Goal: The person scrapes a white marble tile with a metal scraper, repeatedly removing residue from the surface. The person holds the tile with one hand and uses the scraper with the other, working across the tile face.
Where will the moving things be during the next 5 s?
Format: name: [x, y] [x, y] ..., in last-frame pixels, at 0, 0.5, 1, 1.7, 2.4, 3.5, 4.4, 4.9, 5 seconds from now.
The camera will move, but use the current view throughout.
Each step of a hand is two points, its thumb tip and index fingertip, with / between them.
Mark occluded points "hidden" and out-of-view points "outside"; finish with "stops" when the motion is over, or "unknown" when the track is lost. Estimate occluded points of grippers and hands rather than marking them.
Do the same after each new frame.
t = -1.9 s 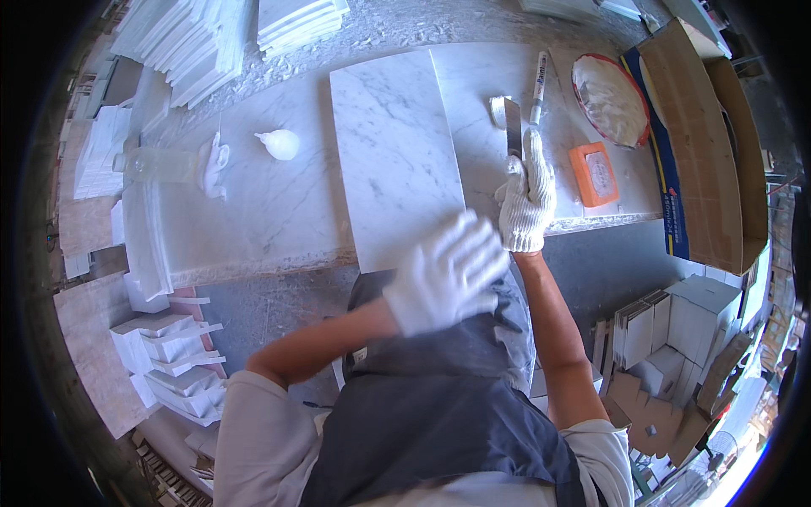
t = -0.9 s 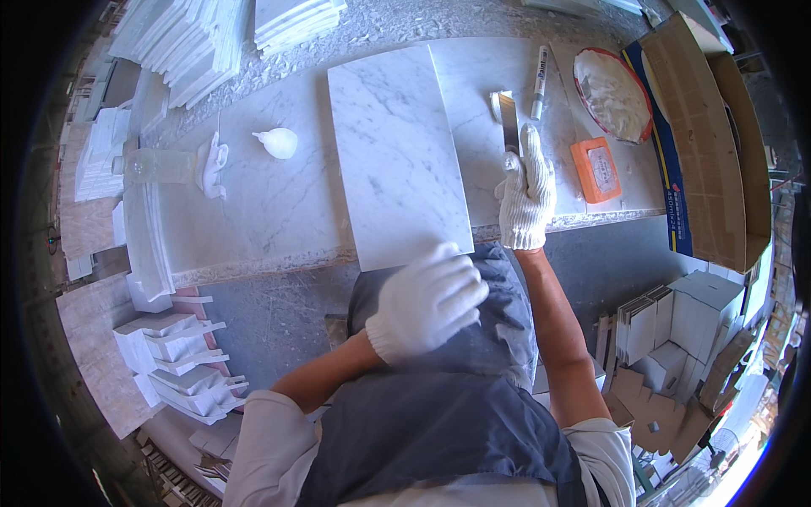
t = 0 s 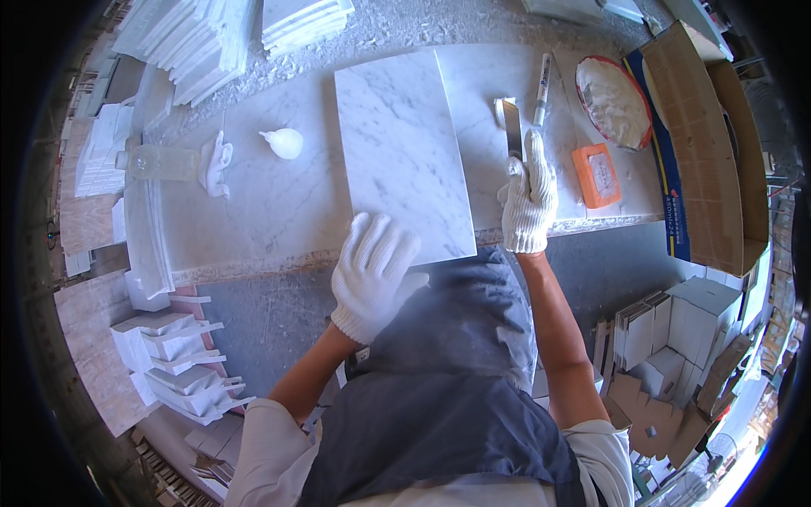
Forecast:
white marble tile: [404, 155] [403, 154] [404, 152] [405, 153] [410, 128] stops
metal scraper: [513, 133] [510, 136] [503, 137] [494, 141] [490, 146] [613, 138] [614, 136] [504, 194] [478, 197]
left hand: [417, 276]/[413, 241] [405, 252]/[407, 231] [402, 248]/[409, 232] [422, 259]/[408, 231] [430, 234]/[416, 200] [416, 240]/[404, 201] [422, 238]/[407, 202] [395, 222]/[390, 208] [397, 221]/[390, 205]
right hand: [514, 166]/[530, 136] [505, 172]/[526, 138] [507, 178]/[515, 139] [507, 173]/[506, 151] [509, 164]/[511, 152] [631, 156]/[628, 149] [630, 151]/[626, 149] [535, 203]/[528, 196] [510, 206]/[502, 199]

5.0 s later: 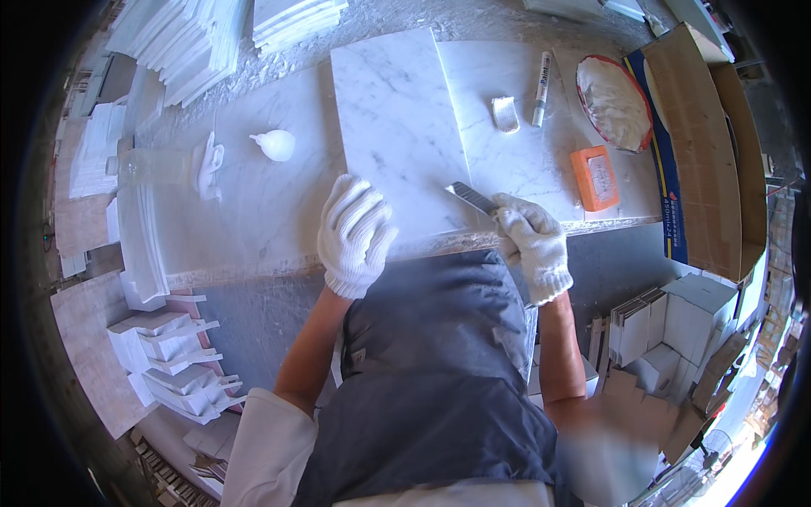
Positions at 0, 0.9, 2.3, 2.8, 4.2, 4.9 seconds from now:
metal scraper: [474, 199] [469, 223] [427, 193] [433, 209] [485, 147] [480, 148]
small white squeeze bottle: [276, 144] [276, 144] [276, 144] [276, 144] [300, 164] [364, 192]
left hand: [392, 224]/[385, 208] [392, 221]/[388, 206] [395, 219]/[389, 205] [395, 220]/[387, 206] [314, 161]/[290, 143] [354, 192]/[360, 176]
right hand: [507, 208]/[499, 201] [493, 252]/[477, 239] [444, 221]/[441, 192] [453, 238]/[442, 209] [488, 183]/[492, 156] [484, 183]/[487, 155]

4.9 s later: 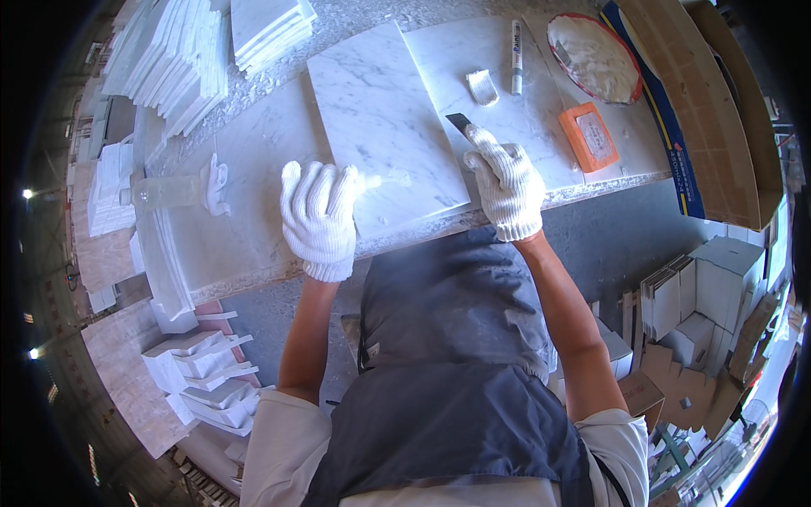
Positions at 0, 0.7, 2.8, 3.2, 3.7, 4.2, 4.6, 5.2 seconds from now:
metal scraper: [463, 125] [461, 125] [466, 127] [522, 130] [589, 86] [588, 85] [554, 105] [443, 155]
small white squeeze bottle: [354, 185] [357, 184] [274, 190] [276, 177] stops
left hand: [347, 188]/[349, 172] [350, 187]/[351, 174] [291, 179]/[266, 173] [340, 211]/[302, 191] [388, 211]/[361, 178] [388, 210]/[363, 177] [397, 206]/[368, 173] [411, 203]/[379, 164]
right hand: [474, 160]/[470, 132] [474, 161]/[469, 131] [475, 160]/[480, 130] [519, 153]/[529, 120] [601, 101]/[599, 87] [598, 96]/[596, 84] [570, 125]/[565, 106] [463, 174]/[456, 145]

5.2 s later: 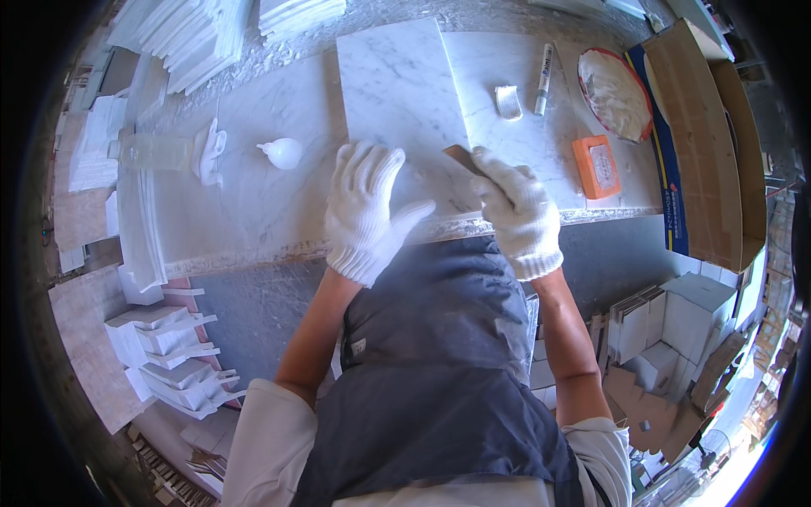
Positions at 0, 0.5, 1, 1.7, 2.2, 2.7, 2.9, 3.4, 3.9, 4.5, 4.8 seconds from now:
white marble tile: [404, 112] [406, 116] [406, 116] [406, 116] [404, 118] [403, 117] [405, 119] [405, 118] [406, 116] [406, 117] [425, 118]
metal scraper: [465, 160] [546, 174] [534, 165] [425, 154] [408, 156] [402, 156] [398, 177] [397, 174] [398, 149] [390, 192] [385, 216]
left hand: [418, 202]/[395, 158] [426, 212]/[418, 161] [429, 175]/[414, 115] [463, 314]/[472, 284] [394, 235]/[402, 223] [393, 232]/[400, 221] [392, 230]/[399, 220] [391, 229]/[398, 217] [387, 232]/[396, 218] [401, 224]/[397, 217] [427, 241]/[423, 226]
right hand: [482, 182]/[479, 153] [548, 208]/[532, 181] [541, 189]/[530, 183] [448, 179]/[436, 147] [424, 177]/[403, 146] [437, 183]/[414, 151] [448, 194]/[413, 168] [438, 179]/[406, 161] [435, 176]/[405, 155] [453, 249]/[431, 205] [443, 236]/[428, 187]

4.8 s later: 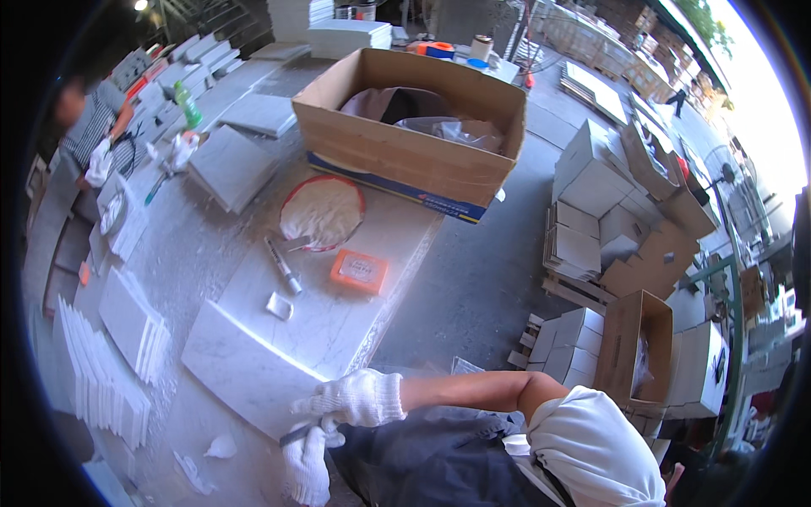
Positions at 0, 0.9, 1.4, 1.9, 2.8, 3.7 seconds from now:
metal scraper: [295, 435] [359, 224] [351, 221] stops
left hand: [324, 428]/[319, 420] [292, 444]/[313, 450] [305, 446]/[292, 416] [286, 436]/[303, 388] [343, 506]/[345, 470] [217, 342]/[221, 341]
right hand: [330, 416]/[292, 402] [376, 231]/[366, 220] [368, 213]/[363, 189] [329, 403]/[325, 398] [300, 332]/[274, 306] [240, 353]/[229, 354]

